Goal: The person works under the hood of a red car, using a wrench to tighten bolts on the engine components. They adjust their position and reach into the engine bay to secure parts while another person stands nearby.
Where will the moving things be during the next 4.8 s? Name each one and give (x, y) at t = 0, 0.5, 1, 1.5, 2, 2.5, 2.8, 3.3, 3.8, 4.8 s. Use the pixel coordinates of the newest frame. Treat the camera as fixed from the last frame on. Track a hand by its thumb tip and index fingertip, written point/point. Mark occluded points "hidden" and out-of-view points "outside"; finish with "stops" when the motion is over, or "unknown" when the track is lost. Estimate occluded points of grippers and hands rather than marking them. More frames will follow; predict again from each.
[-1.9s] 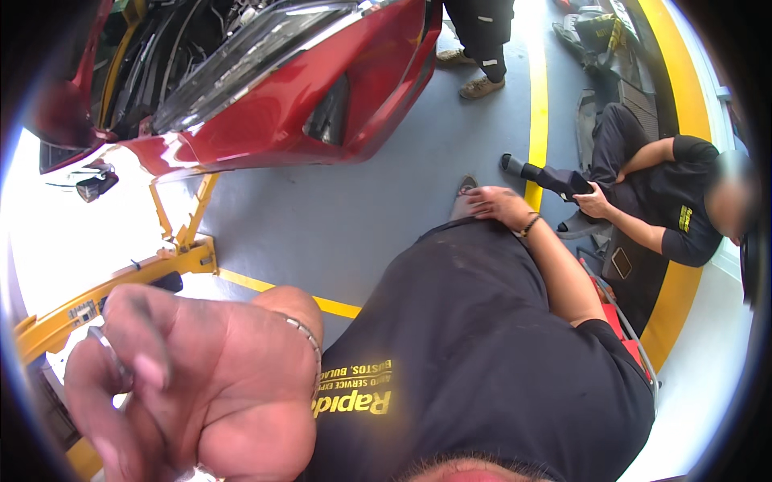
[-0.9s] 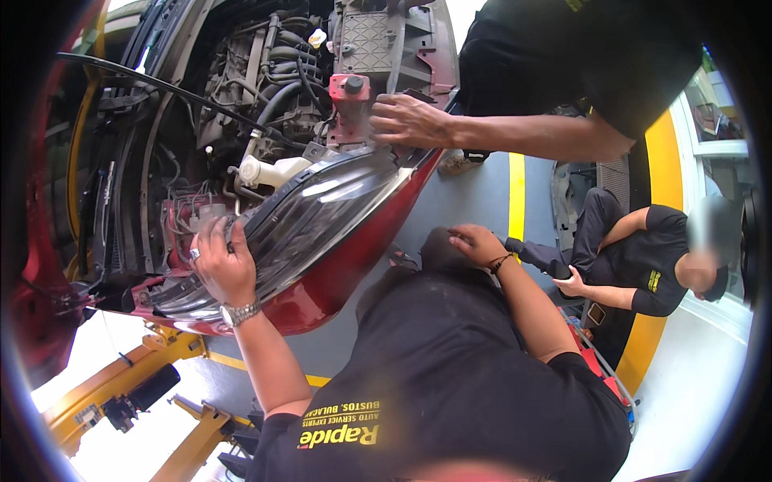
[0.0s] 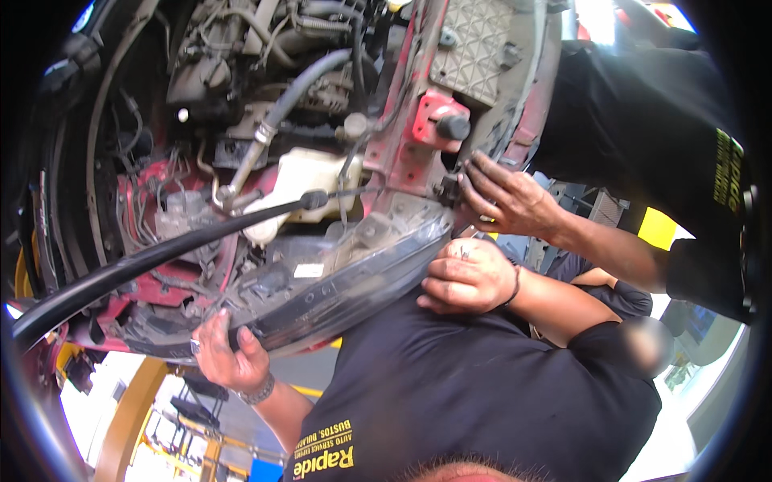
car headlight assembly: (320, 283) (290, 293) (299, 288) (309, 280) (328, 268) (331, 276) (342, 294) (344, 327) (344, 314) (329, 281)
left hand: (242, 325)/(220, 308) (235, 308)/(219, 297) (223, 299)/(210, 291) (219, 297)/(209, 289) (220, 295)/(213, 292) (244, 314)/(239, 310) (241, 338)/(232, 330) (244, 362)/(233, 350) (254, 344)/(242, 336) (245, 324)/(237, 317)
right hand: (422, 297)/(432, 285) (360, 300)/(337, 272) (354, 291)/(337, 270) (392, 313)/(389, 303) (450, 276)/(450, 234) (434, 270)/(457, 208) (437, 283)/(449, 223) (440, 294)/(449, 237) (438, 301)/(452, 225) (433, 281)/(450, 236)

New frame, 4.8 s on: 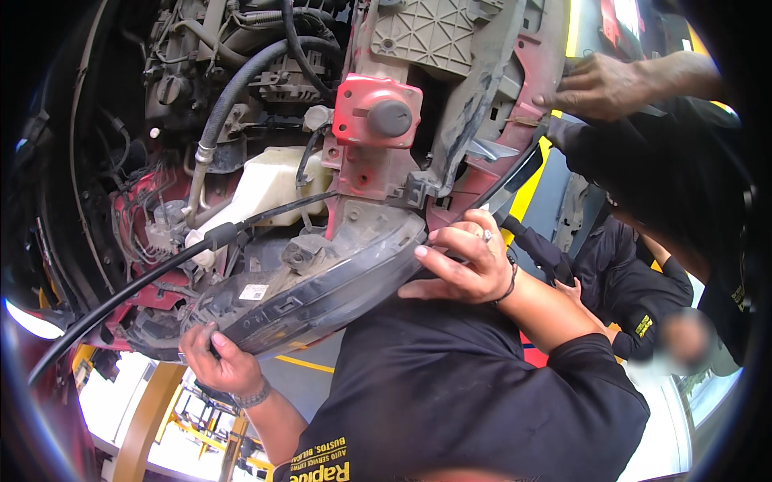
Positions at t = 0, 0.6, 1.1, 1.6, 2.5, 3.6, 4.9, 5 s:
screwdriver with black and blue handle: hidden hidden hidden hidden hidden (41, 197) (517, 294) (519, 288)
car headlight assembly: (308, 283) (324, 317) (326, 325) (321, 339) (326, 326) (278, 290) stops
left hand: (213, 333)/(209, 325) (218, 362)/(210, 344) (218, 368)/(207, 348) (212, 376)/(202, 356) (214, 374)/(206, 353) (43, 227)/(44, 213) (463, 315)/(478, 295) (439, 331)/(454, 314)
right hand: (408, 289)/(416, 240) (443, 257)/(422, 204) (453, 262)/(428, 211) (444, 235)/(419, 218) (448, 260)/(413, 249) (454, 300)/(471, 282) (542, 319)/(524, 299) (542, 320)/(531, 288)

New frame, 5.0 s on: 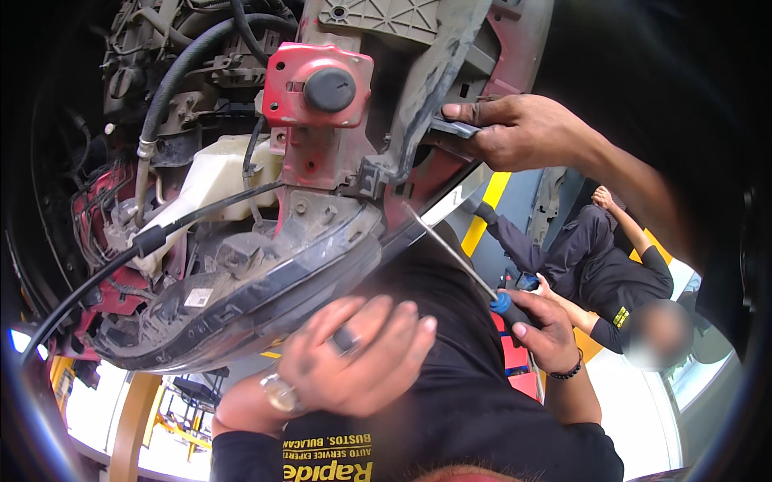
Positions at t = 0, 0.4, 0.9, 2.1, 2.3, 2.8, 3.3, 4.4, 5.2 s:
screwdriver with black and blue handle: (489, 290) (482, 282) (504, 280) (485, 106) (462, 104) (456, 117) (449, 105) (448, 90) (463, 87)
car headlight assembly: (247, 295) (277, 309) (282, 330) (298, 323) (300, 320) (296, 329) (294, 324) (303, 327) (305, 337)
left hand: (398, 344)/(414, 326) (210, 342)/(185, 312) (216, 350)/(200, 324) (229, 354)/(204, 327) (225, 354)/(202, 325) (216, 356)/(194, 325) (220, 355)/(199, 324) (230, 341)/(206, 320) (232, 358)/(207, 332)
right hand: (514, 326)/(503, 291) (521, 313)/(505, 273) (543, 314)/(531, 264) (570, 85)/(520, 29) (556, 82)/(504, 28) (548, 96)/(490, 40) (528, 90)/(459, 39) (518, 73)/(431, 34) (512, 73)/(482, 38)

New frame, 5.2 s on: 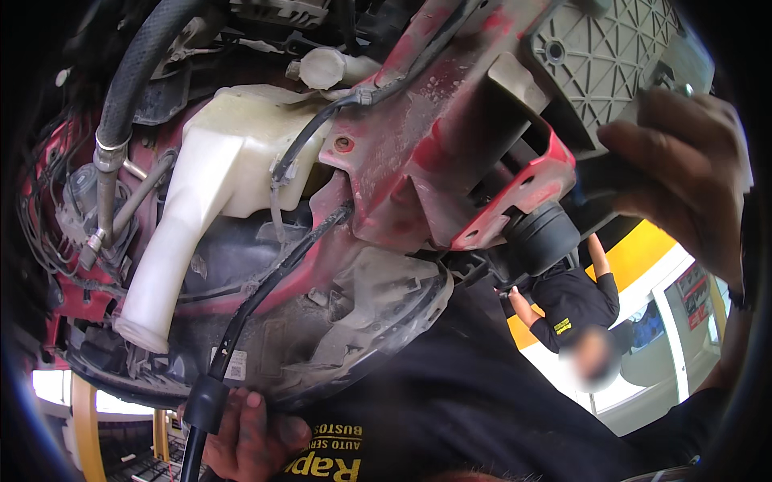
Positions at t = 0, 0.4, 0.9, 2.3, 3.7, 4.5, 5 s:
screwdriver with black and blue handle: (581, 181) (589, 185) (581, 147) (573, 193) (617, 350) hidden hidden
car headlight assembly: (308, 337) (298, 334) (304, 332) (304, 330) (273, 351) (297, 347) (301, 349)
left hand: (283, 418)/(242, 390) (288, 422)/(245, 386) (281, 424)/(237, 387) (284, 416)/(244, 381) (300, 380)/(258, 376) (270, 363)/(245, 368) (257, 347)/(242, 370)
right hand: (632, 215)/(627, 152) (651, 221)/(628, 138) (620, 177)/(632, 95) (605, 219)/(653, 140) (701, 305)/(725, 306) unknown

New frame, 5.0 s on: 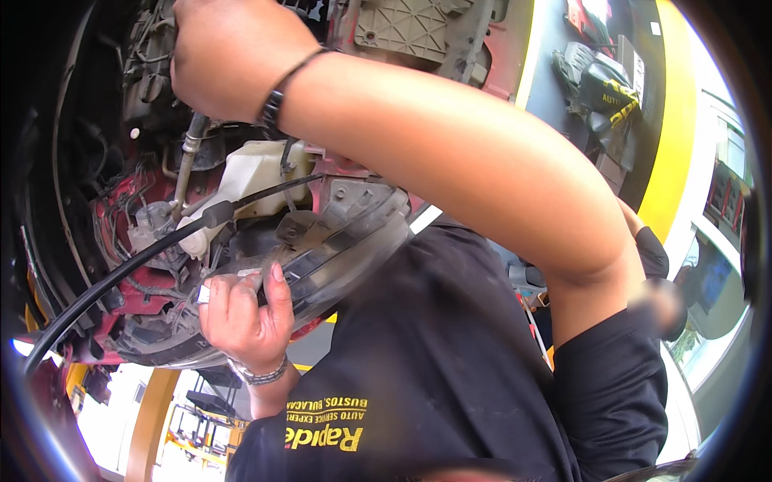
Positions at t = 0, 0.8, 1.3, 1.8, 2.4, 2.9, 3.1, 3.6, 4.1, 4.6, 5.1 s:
car headlight assembly: (302, 268) (305, 254) (311, 260) (286, 292) (294, 276) (284, 283) (299, 279) (235, 286) (290, 277) (256, 285) (284, 269)
left hand: (268, 262)/(256, 283) (270, 278)/(259, 290) (279, 299)/(263, 297) (275, 299)/(262, 297) (278, 297)/(266, 300) (301, 290)/(273, 289) (302, 291)/(272, 294) (291, 290)/(275, 284) (294, 291)/(273, 294) (295, 286)/(271, 290) (304, 286)/(271, 287)
right hand: (189, 55)/(196, 28) (214, 106)/(226, 91) (209, 95)/(209, 100) (260, 107)/(283, 78) (271, 101)/(274, 74) (247, 115)/(255, 101) (223, 106)/(228, 98) (221, 131)/(240, 113) (216, 114)/(223, 107) (217, 158)/(222, 142) (238, 100)/(244, 84)

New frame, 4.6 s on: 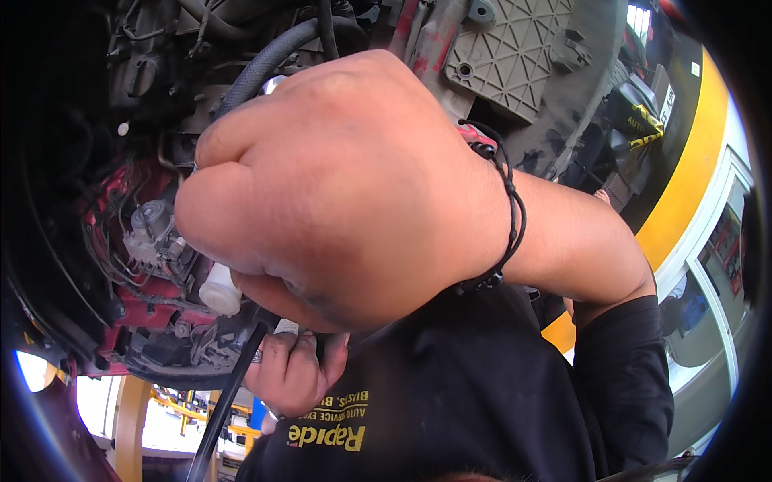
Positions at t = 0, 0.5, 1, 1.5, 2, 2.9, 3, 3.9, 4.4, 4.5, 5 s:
screwdriver with black and blue handle: hidden hidden hidden hidden hidden hidden hidden hidden (555, 325) (574, 264) (498, 358)
car headlight assembly: (289, 331) (319, 314) (337, 302) (335, 308) (337, 302) (331, 311) (329, 318) (334, 309) (319, 331) (325, 339) (299, 349)
left hand: (331, 331)/(308, 339) (339, 330)/(307, 336) (340, 331)/(309, 336) (336, 330)/(304, 338) (339, 332)/(305, 337) (334, 338)/(304, 344) (335, 340)/(305, 344) (330, 339)/(303, 342) (308, 311)/(293, 320) (323, 312)/(299, 318) (443, 319)/(436, 312)
right hand: (266, 259)/(269, 233) (301, 192)/(312, 167) (309, 224)/(313, 198) (244, 176)/(239, 159) (243, 123)/(246, 115) (237, 133)/(238, 136) (236, 139)/(241, 144) (266, 181)/(263, 171) unknown

